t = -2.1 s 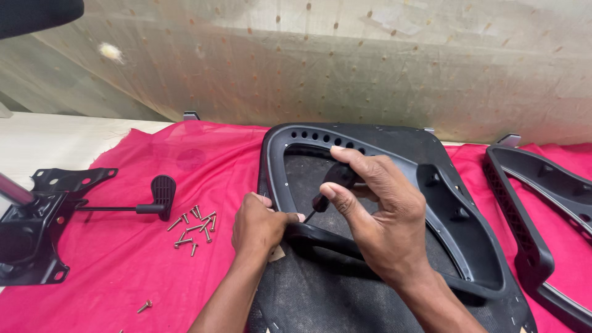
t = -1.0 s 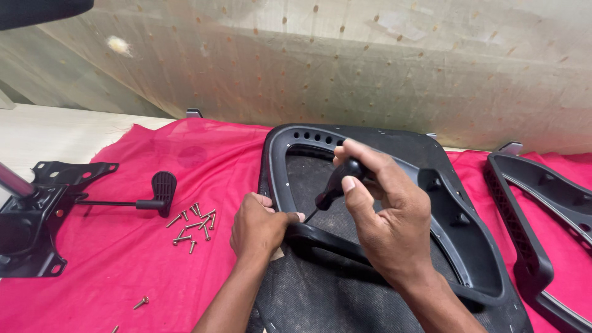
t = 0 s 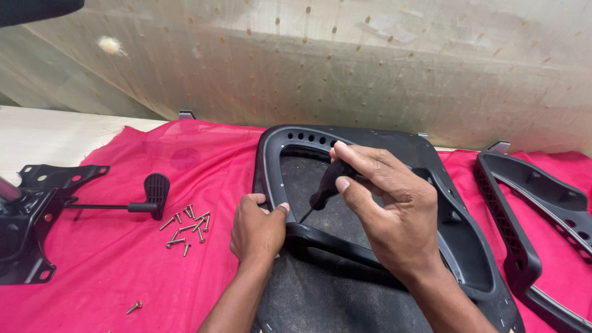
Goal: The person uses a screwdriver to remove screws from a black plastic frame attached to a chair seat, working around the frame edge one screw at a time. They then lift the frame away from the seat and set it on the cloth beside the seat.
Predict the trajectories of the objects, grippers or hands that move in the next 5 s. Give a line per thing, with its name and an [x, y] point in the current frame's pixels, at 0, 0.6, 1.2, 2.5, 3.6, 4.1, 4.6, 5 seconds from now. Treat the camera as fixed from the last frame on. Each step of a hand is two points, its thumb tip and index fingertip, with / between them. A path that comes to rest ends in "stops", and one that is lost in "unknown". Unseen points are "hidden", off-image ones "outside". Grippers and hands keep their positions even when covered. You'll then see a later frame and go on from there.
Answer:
black-handled screwdriver: [327, 187] [327, 187] [324, 194] [333, 201] [334, 198] [332, 198] [333, 200] [335, 202]
left hand: [285, 207]/[259, 199] [288, 183]/[256, 176] [289, 191]/[255, 182] [274, 181]/[257, 184] stops
right hand: [339, 186]/[340, 147] [340, 180]/[340, 144] [319, 193]/[330, 154] [339, 198]/[352, 163] [352, 197]/[358, 151] [337, 196]/[351, 156] [340, 195]/[356, 155] [339, 198]/[355, 160]

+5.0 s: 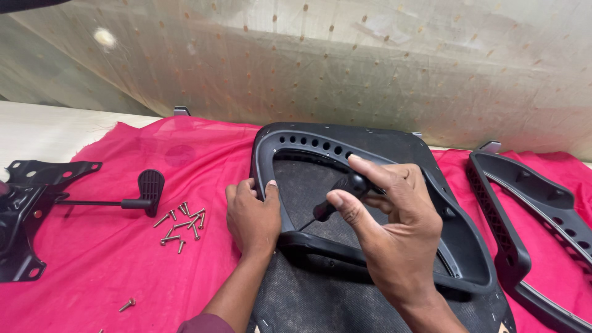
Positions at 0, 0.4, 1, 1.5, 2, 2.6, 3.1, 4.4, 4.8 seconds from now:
black-handled screwdriver: [333, 202] [333, 201] [338, 199] [338, 198] [338, 205] [403, 212] [324, 248] [403, 180] [353, 183]
black plastic armrest frame: [365, 192] [366, 192] [366, 193] [366, 192] [365, 192] [366, 193] [364, 198] [348, 183] [346, 183]
left hand: [272, 183]/[252, 183] [272, 183]/[253, 184] [272, 184]/[253, 184] [272, 184]/[253, 183] [272, 183]/[253, 184] [282, 185]/[250, 178] [278, 184]/[241, 174] [292, 210]/[235, 191] [295, 215]/[231, 186]
right hand: [337, 197]/[353, 159] [341, 192]/[356, 151] [350, 193]/[360, 153] [354, 189]/[361, 157] [342, 196]/[357, 153] [407, 176]/[437, 145] [330, 261]/[309, 236] [381, 178]/[429, 118] [342, 182]/[366, 141]

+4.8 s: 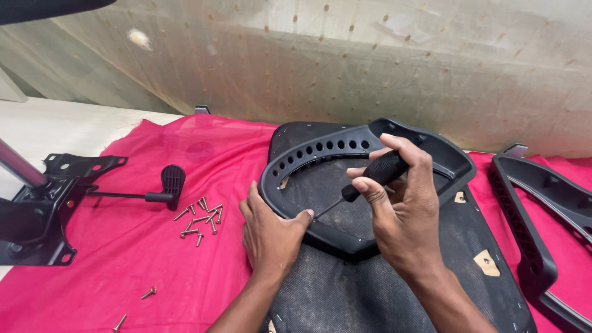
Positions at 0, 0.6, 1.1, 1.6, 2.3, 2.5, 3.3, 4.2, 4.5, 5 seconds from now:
black-handled screwdriver: [367, 179] [361, 180] [352, 176] [350, 182] [355, 179] [351, 182] [343, 172] [344, 173] [342, 174] [343, 180]
left hand: [309, 212]/[248, 183] [310, 216]/[247, 182] [310, 215]/[247, 186] [310, 216]/[247, 185] [311, 214]/[247, 184] [311, 215]/[247, 184] [307, 208]/[247, 182] [307, 208]/[247, 183] [296, 204]/[247, 187] [278, 205]/[254, 198]
right hand: [356, 179]/[381, 138] [353, 180]/[373, 141] [361, 161]/[357, 132] [359, 171]/[367, 141] [354, 160]/[371, 130] [353, 166]/[360, 133] [339, 164]/[351, 128] [352, 157]/[359, 125] [350, 160]/[358, 129] [355, 164]/[361, 132]

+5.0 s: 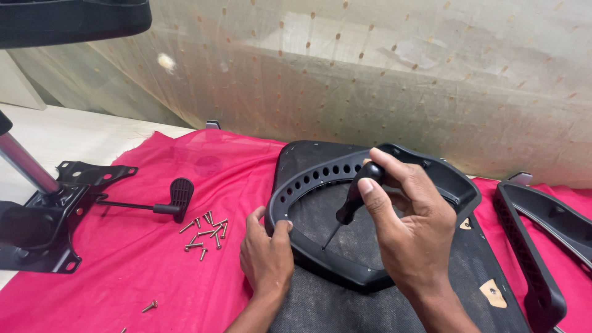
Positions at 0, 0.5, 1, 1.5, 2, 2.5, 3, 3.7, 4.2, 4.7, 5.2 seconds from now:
black-handled screwdriver: [353, 201] [357, 207] [362, 205] [360, 208] [357, 205] [355, 211] [362, 211] [380, 212] [391, 234] [389, 218] [390, 225]
left hand: [286, 220]/[262, 210] [286, 216]/[264, 213] [319, 249]/[319, 241] [321, 290]/[306, 260] [320, 293]/[310, 257] [322, 291]/[314, 256] [319, 294]/[308, 258] [314, 287]/[307, 251] [314, 292]/[302, 262] [319, 254]/[320, 253] [318, 253]/[320, 252]
right hand: [366, 185]/[373, 155] [374, 190]/[379, 160] [380, 191]/[388, 160] [371, 196]/[378, 162] [365, 198]/[378, 162] [360, 200]/[373, 166] [368, 195]/[380, 163] [394, 206]/[407, 170] [407, 196]/[422, 156] [383, 204]/[408, 179] [390, 229]/[398, 185]

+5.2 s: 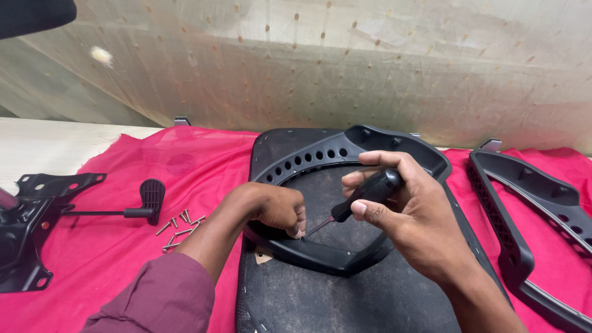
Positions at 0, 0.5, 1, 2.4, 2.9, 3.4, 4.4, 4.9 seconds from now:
black-handled screwdriver: [356, 201] [361, 205] [356, 206] [375, 210] [393, 205] [401, 179] [375, 203] [368, 198]
black plastic armrest frame: [345, 191] [349, 190] [343, 190] [342, 199] [352, 195] [352, 190] [358, 189] [357, 189]
left hand: [296, 238]/[299, 237] [296, 243]/[298, 240] [292, 238]/[300, 235] [296, 251]/[295, 247] [314, 251]/[314, 244] [348, 247]/[341, 240] [300, 233]/[294, 234] [299, 233]/[295, 235]
right hand: [356, 204]/[361, 160] [361, 211]/[366, 176] [357, 211]/[361, 172] [384, 191]/[396, 173] [406, 185]/[430, 174] [419, 158]/[449, 147] [385, 182]/[413, 159] [380, 178]/[395, 149]

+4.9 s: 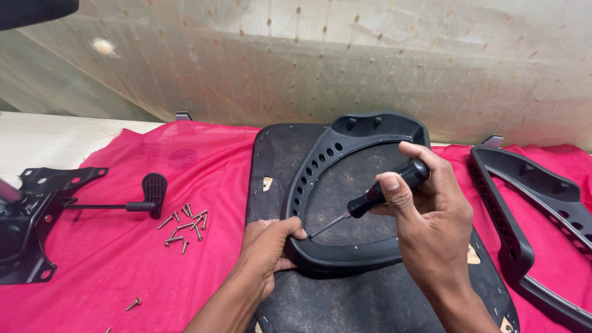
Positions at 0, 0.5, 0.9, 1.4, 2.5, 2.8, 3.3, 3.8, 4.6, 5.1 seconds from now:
black-handled screwdriver: [372, 196] [334, 172] [337, 175] [341, 178] [341, 183] [341, 183] [348, 184] [353, 186] [352, 184] [350, 189]
black plastic armrest frame: [359, 187] [348, 180] [349, 181] [348, 182] [350, 183] stops
left hand: [301, 230]/[297, 232] [292, 213]/[287, 217] [294, 215]/[288, 219] stops
right hand: [385, 176]/[400, 147] [344, 157]/[352, 116] [345, 163]/[359, 121] [351, 165]/[367, 126] [353, 167]/[368, 132] [358, 171]/[367, 134] [366, 165]/[374, 135] [379, 166]/[382, 133] [370, 166]/[384, 138] [354, 156]/[372, 165]

